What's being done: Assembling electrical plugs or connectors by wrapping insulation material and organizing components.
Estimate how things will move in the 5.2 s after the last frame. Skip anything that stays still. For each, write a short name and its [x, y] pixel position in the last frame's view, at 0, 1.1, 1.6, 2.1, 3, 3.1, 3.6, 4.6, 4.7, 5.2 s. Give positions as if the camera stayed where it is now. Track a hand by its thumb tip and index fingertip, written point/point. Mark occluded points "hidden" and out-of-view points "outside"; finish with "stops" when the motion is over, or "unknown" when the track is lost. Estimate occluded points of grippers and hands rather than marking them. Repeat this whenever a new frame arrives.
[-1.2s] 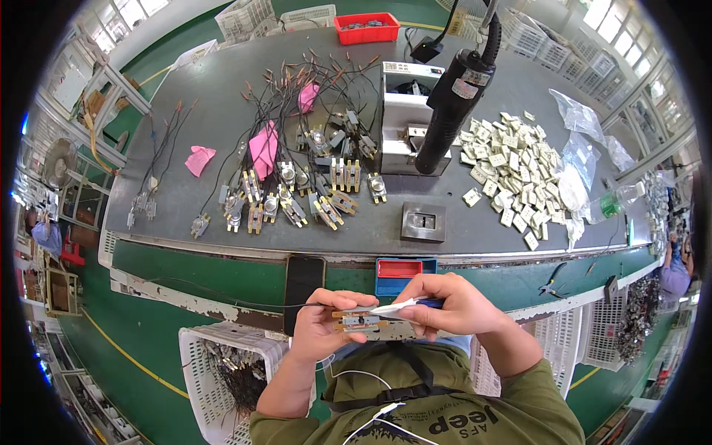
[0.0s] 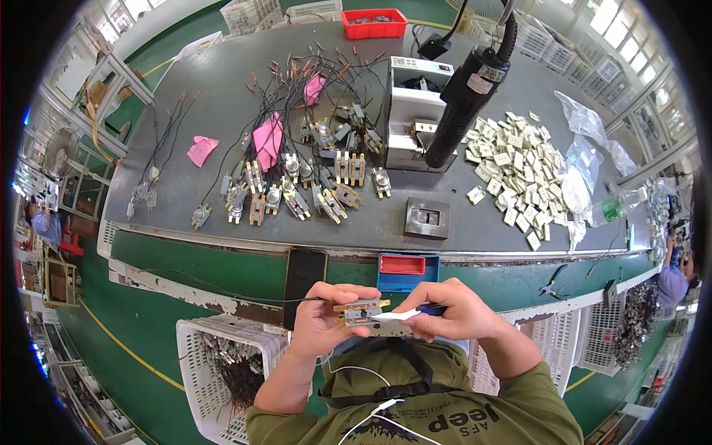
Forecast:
metal connector with brass prongs and black wire: [360, 311] [361, 310] [361, 310] [362, 311] [359, 309] [359, 309] hidden [186, 354] hidden hidden
small white cloth: [396, 316] [397, 313] [398, 312] [398, 314] [396, 312] [396, 313] [397, 314] [423, 288] [423, 287] [395, 296]
small blue-handled screwdriver: [431, 309] [431, 308] [432, 306] [431, 308] [430, 306] [430, 307] [430, 308] [449, 289] [447, 288] [419, 301]
right hand: [408, 322]/[399, 318] [408, 322]/[399, 316] [409, 320]/[403, 318] [408, 321]/[403, 317] [407, 318]/[400, 316] [407, 319]/[400, 317] [408, 322]/[401, 317] [430, 290]/[431, 288] [429, 290]/[431, 288] [398, 317]/[394, 302]

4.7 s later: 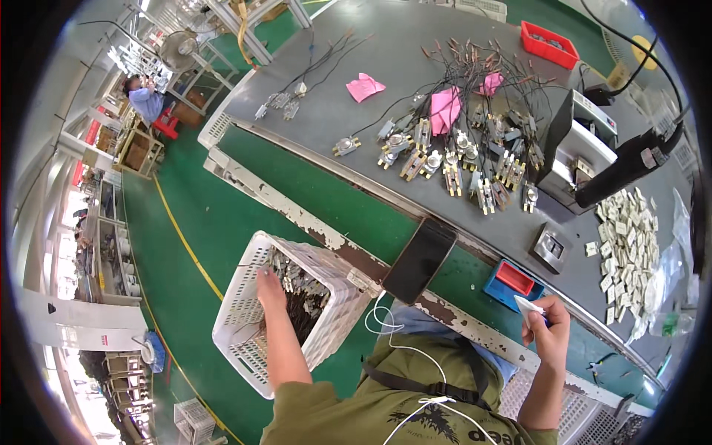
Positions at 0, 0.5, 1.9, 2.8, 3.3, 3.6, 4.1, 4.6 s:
small white cloth: [527, 306] [508, 302] [532, 283] [519, 271] [528, 276] [532, 265] [539, 267] [540, 265]
small blue-handled screwdriver: [545, 317] [521, 316] [546, 302] [538, 310] [553, 278] [562, 281] [562, 282] [578, 280]
left hand: [251, 271]/[258, 266] [285, 204]/[293, 200] [511, 310]/[537, 273] [521, 255]/[523, 252] [529, 262]/[533, 259] [524, 255]/[534, 252] [529, 265]/[533, 258] [516, 236]/[520, 235]
right hand: [532, 311]/[532, 310] [502, 321]/[504, 307] [527, 304]/[553, 255] [525, 312]/[539, 278] [534, 278]/[531, 275] [539, 279]/[542, 277] [541, 280]/[549, 280] [561, 273]/[568, 272]

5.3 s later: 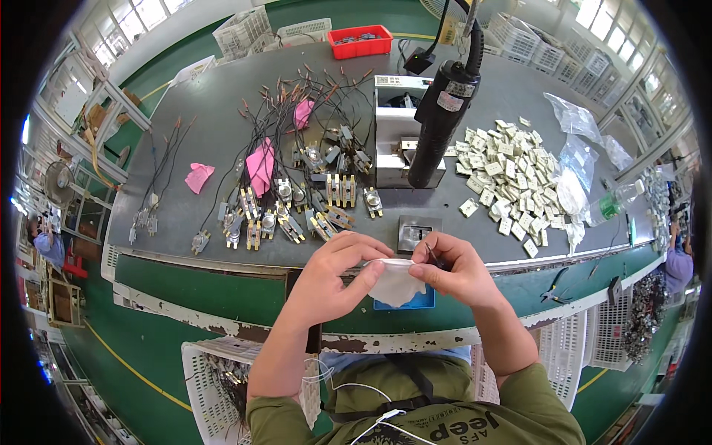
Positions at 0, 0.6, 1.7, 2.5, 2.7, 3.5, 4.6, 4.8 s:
small white cloth: [395, 281] [388, 257] [376, 259] [339, 252] [354, 251] hidden [393, 287] [380, 278]
small blue-handled screwdriver: [437, 261] [429, 263] [441, 255] [384, 302] [367, 297] [368, 281] hidden hidden
left hand: [381, 266]/[381, 262] [379, 260]/[367, 257] [363, 238]/[352, 235] [350, 232]/[341, 223] [353, 233]/[344, 225] [362, 260]/[364, 246] [379, 286]/[376, 277] [374, 274]/[370, 261]
right hand: [412, 271]/[421, 265] [403, 269]/[401, 246] [413, 247]/[413, 243] [378, 303]/[353, 275] [362, 304]/[338, 284] [361, 285]/[342, 274] [390, 304]/[390, 258] [395, 284]/[382, 265]

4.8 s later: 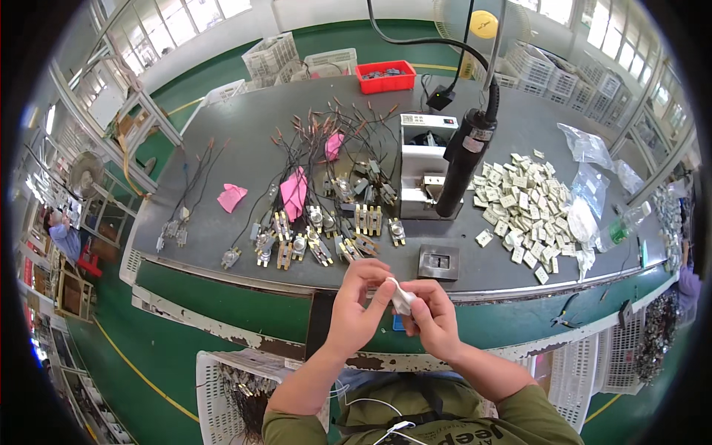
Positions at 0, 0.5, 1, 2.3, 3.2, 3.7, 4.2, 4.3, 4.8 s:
small white cloth: [400, 297] [405, 298] [426, 301] [436, 300] [437, 305] [410, 327] [412, 328] [413, 326] [419, 325]
small blue-handled screwdriver: hidden hidden [448, 310] [455, 301] [463, 304] [437, 327] [439, 326] [443, 325] [448, 323]
metal connector with brass prongs and black wire: [353, 249] [353, 249] [353, 249] [282, 327] [357, 322] [375, 329] stops
left hand: [395, 292]/[392, 281] [399, 319]/[396, 300] [362, 246]/[347, 224] [260, 336]/[274, 307] [368, 348]/[350, 316] [382, 357]/[365, 324] stops
right hand: [413, 302]/[403, 285] [419, 295]/[411, 294] [424, 312]/[423, 304] [443, 303]/[443, 296] [442, 314]/[439, 306] [416, 336]/[410, 328] [418, 337]/[414, 329] [421, 334]/[417, 328] [426, 330]/[422, 327]

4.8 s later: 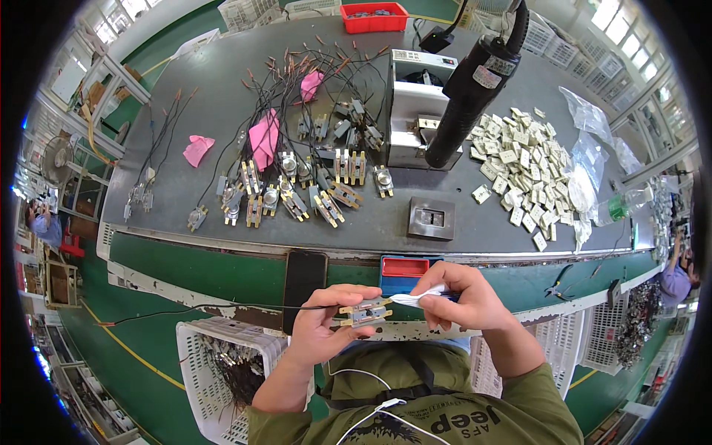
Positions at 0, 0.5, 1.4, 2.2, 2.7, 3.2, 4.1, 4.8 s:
small white cloth: [414, 297] [402, 304] stops
right hand: [423, 303]/[417, 299] [409, 304]/[404, 304] stops

